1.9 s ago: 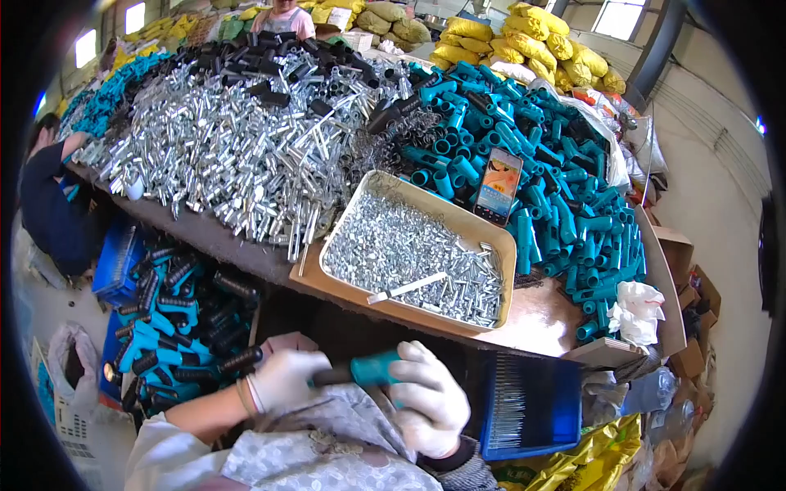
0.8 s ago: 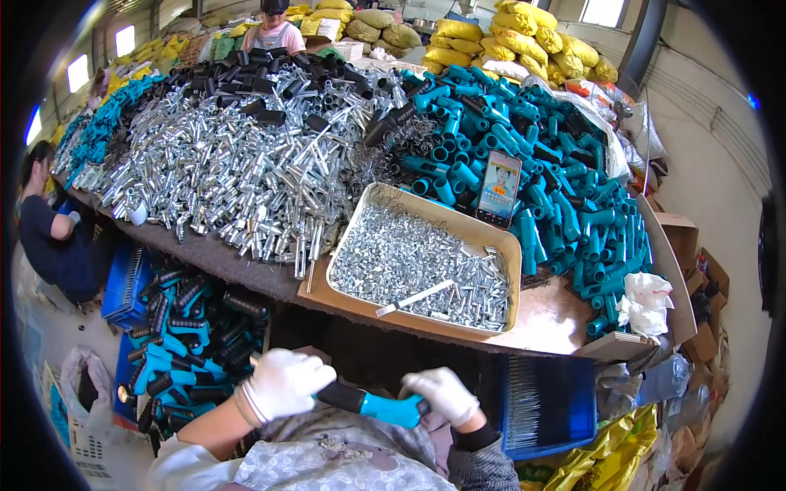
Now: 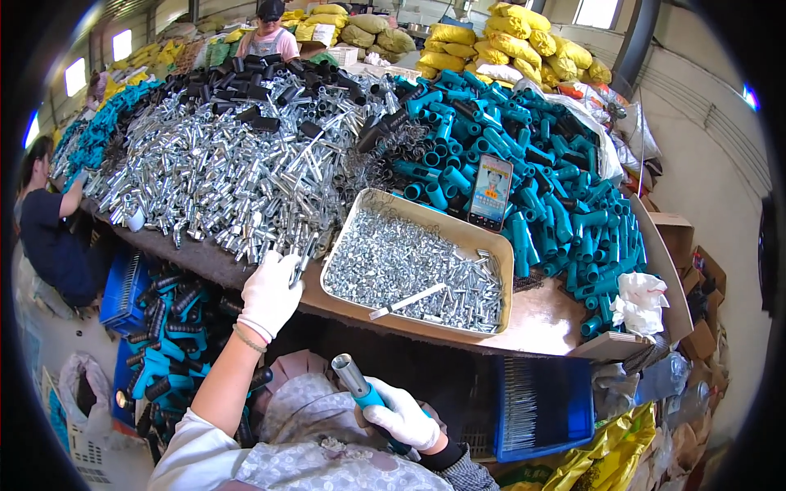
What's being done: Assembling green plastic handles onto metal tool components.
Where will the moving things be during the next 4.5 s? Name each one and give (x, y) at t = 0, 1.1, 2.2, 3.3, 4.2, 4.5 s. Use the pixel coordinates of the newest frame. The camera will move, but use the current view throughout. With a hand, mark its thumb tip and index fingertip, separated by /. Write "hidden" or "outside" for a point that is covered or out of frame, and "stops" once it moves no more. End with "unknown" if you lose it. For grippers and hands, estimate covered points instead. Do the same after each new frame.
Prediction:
teal and black spray gun: (373, 404) (362, 410) (402, 414) (409, 406) (408, 408) (401, 405)
short silver nozzle fitting: hidden (245, 243) (312, 364) (324, 375) (338, 390) (341, 383)
left hand: (299, 284)/(296, 263) (254, 251)/(245, 242) (321, 373)/(318, 359) (327, 384)/(331, 372) (336, 397)/(346, 386) (336, 394)/(342, 383)
right hand: (361, 408)/(346, 382) (343, 419)/(339, 385) (350, 404)/(354, 374) (358, 404)/(355, 387) (372, 411)/(370, 386) (368, 408)/(367, 383)

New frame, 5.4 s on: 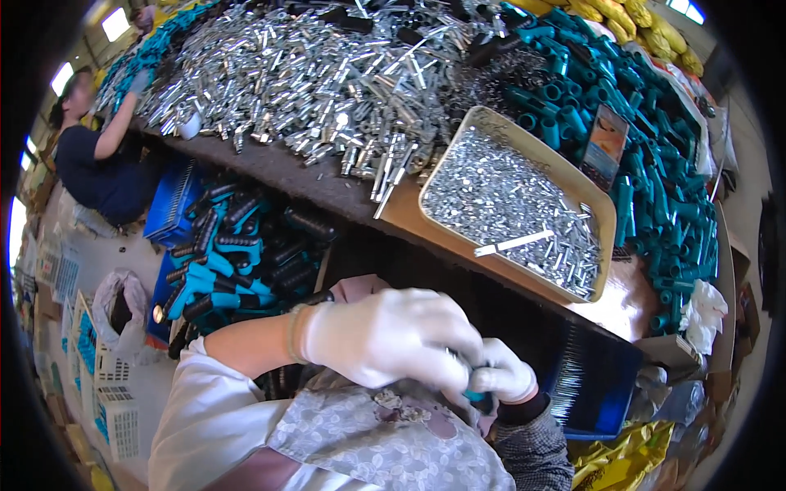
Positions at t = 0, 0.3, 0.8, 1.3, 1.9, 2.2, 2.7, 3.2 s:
teal and black spray gun: (473, 390) (451, 338) (410, 327) (420, 321) hidden hidden hidden (252, 237)
short silver nozzle fitting: (550, 330) (588, 328) hidden hidden hidden hidden hidden (352, 260)
left hand: (436, 370)/(457, 364) (387, 377)/(416, 319) (398, 343)/(412, 315) (427, 329)/(432, 305) (416, 331)/(411, 315) (421, 328)/(417, 313) (424, 329)/(419, 315) (224, 282)/(230, 228)
right hand: (477, 376)/(464, 386) (604, 324)/(580, 317) (423, 287)/(423, 283) (416, 290)/(414, 286) (408, 307)/(412, 301) (415, 296)/(414, 290) (415, 313)/(424, 287) (475, 298)/(463, 297)

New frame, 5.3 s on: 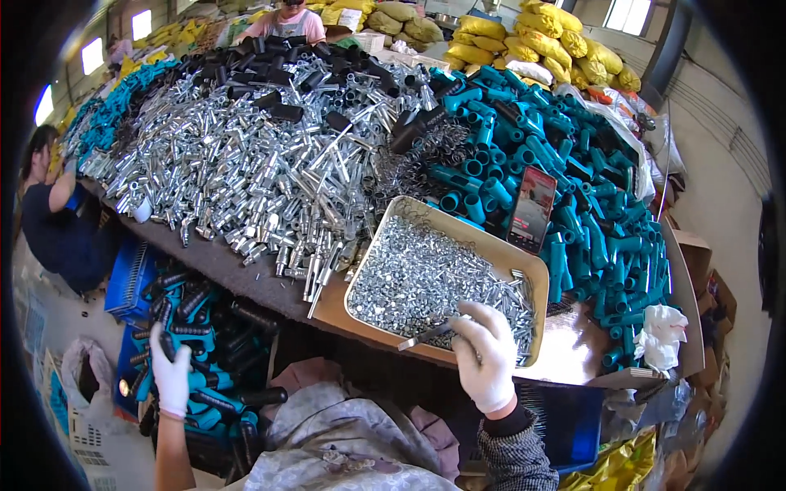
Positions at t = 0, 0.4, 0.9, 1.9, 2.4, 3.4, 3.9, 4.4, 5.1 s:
teal and black spray gun: (167, 347) (173, 353) (155, 365) hidden hidden hidden hidden hidden hidden
slotted silver valve tube: hidden hidden hidden (315, 267) (293, 274) (279, 276) (378, 393) (385, 412) (375, 399)
dark coil spring: hidden hidden hidden hidden hidden hidden (456, 425) (435, 412) (418, 418)
left hand: (189, 355)/(169, 325) (183, 351)/(167, 334) (253, 333)/(244, 313) (321, 281)/(310, 252) (296, 294)/(301, 259) (264, 268)/(279, 263) (362, 381)/(380, 377) (405, 431)/(404, 401) (372, 390)/(367, 359)
right hand: (452, 342)/(452, 325) (464, 327)/(465, 312) (544, 224)/(552, 205) (325, 249)/(335, 232) (351, 177)/(357, 171) (377, 215)/(373, 193) (431, 424)/(428, 406) (413, 424)/(396, 412) (384, 429)/(391, 402)

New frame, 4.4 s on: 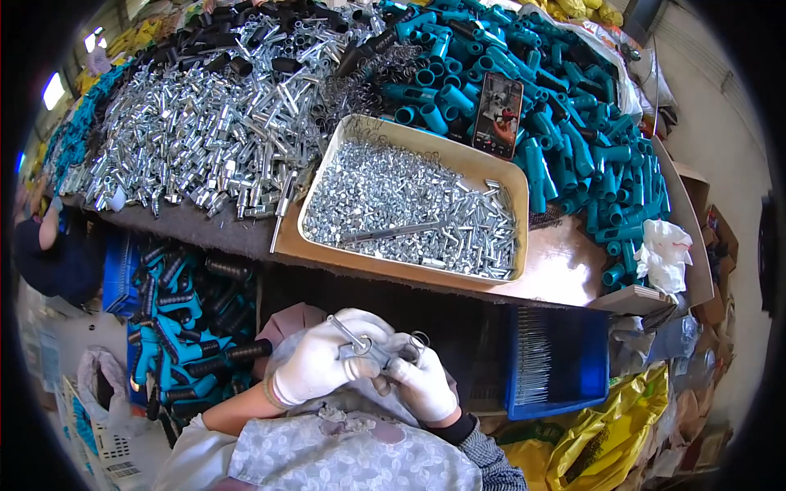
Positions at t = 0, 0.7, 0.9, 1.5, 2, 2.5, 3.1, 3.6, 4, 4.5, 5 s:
slotted silver valve tube: (356, 344) (349, 332) (366, 347) (357, 359) (366, 364) (369, 335) (323, 324) (333, 355) (346, 370) (351, 347) (363, 350)
dark coil spring: (418, 341) (402, 352) (398, 354) (388, 361) (397, 363) (403, 314) (358, 298) (375, 345) (386, 367) (387, 337) (401, 338)
thin metal valve rod: hidden hidden hidden hidden hidden (409, 354) (367, 346) (418, 345) (401, 365) hidden hidden
left hand: (379, 363)/(378, 329) (338, 319)/(334, 288) (350, 355)/(357, 323) (354, 373)/(358, 355) (364, 375)/(367, 357) (367, 360)/(361, 326) (328, 345)/(322, 315) (334, 368)/(332, 345) (344, 381)/(346, 362) (342, 363)/(342, 341) (353, 365)/(353, 343)
right hand: (392, 357)/(376, 346) (367, 367)/(372, 336) (385, 361)/(392, 325) (522, 362)/(522, 358) (527, 371)/(525, 370) (429, 356)/(430, 345) (375, 355)/(372, 348) (437, 349)/(436, 344) (386, 374)/(392, 358) (542, 234)/(541, 227) (547, 194)/(560, 179)

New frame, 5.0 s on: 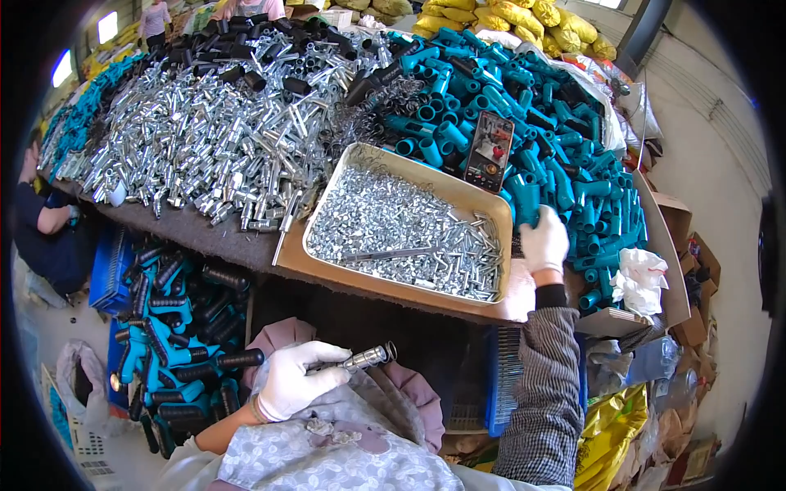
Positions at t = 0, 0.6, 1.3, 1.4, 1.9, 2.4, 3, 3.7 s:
slotted silver valve tube: (352, 361) (337, 375) (322, 404) (324, 401) (390, 374) (365, 364) (364, 365) hidden
dark coil spring: (388, 351) (371, 372) hidden hidden hidden hidden hidden hidden
teal plastic handle shell: (527, 206) (408, 372) (359, 403) (360, 399) (380, 375) (356, 365) (353, 366) (347, 365)
left hand: (343, 375)/(343, 355) (339, 390)/(340, 369) (346, 424)/(353, 389) (350, 424)/(358, 385) (374, 396)/(380, 362) (350, 384)/(352, 356) (354, 381)/(355, 356) (341, 380)/(351, 353)
right hand: (527, 222)/(539, 208) (423, 385)/(421, 369) (372, 407)/(368, 380) (373, 404)/(367, 377) (430, 282)/(431, 279) (431, 282)/(434, 279) (374, 366)/(377, 356) (356, 359)/(371, 341)

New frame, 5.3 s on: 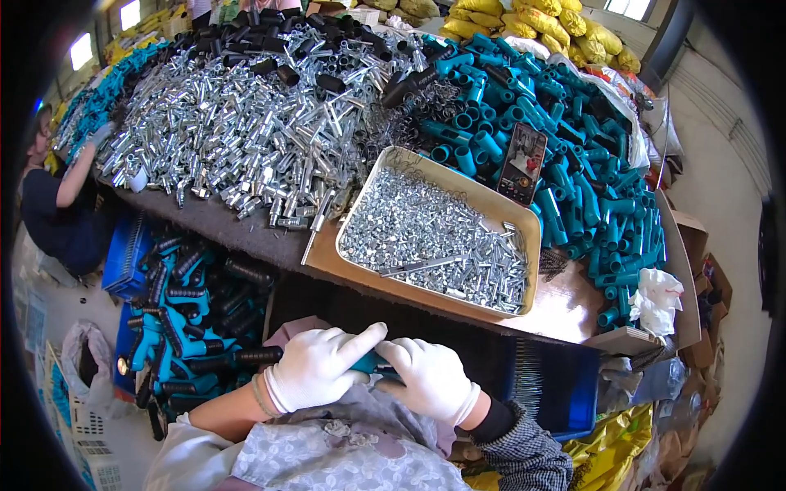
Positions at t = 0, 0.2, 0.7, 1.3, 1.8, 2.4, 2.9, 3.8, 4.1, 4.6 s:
slotted silver valve tube: hidden hidden hidden (379, 355) (345, 374) (337, 378) (331, 381) hidden hidden hidden
teal plastic handle shell: (372, 365) (374, 372) (368, 368) (375, 355) (378, 318) (388, 337) (362, 317) (288, 305) (281, 300) (272, 288)
small silver pin: hidden (384, 373) (382, 373) (384, 354) hidden hidden hidden hidden hidden hidden
small silver nut: hidden hidden hidden hidden (412, 319) (384, 340) hidden hidden (298, 293) (283, 274)
left hand: (362, 374)/(382, 326) (367, 389)/(382, 338) (369, 386)/(379, 331) (362, 375)/(365, 346) (360, 332)/(376, 316) (372, 364)/(381, 336) (338, 337)/(363, 317) (301, 322)/(287, 270) (290, 313)/(276, 262) (280, 302)/(273, 257)
right hand: (379, 376)/(385, 351) (383, 387)/(388, 360) (383, 383)/(383, 355) (414, 234)/(423, 235) (416, 324)/(424, 327) (383, 346)/(396, 330) (345, 333)/(356, 298) (314, 319)/(297, 285) (305, 308)/(290, 279) (288, 284)/(274, 262)

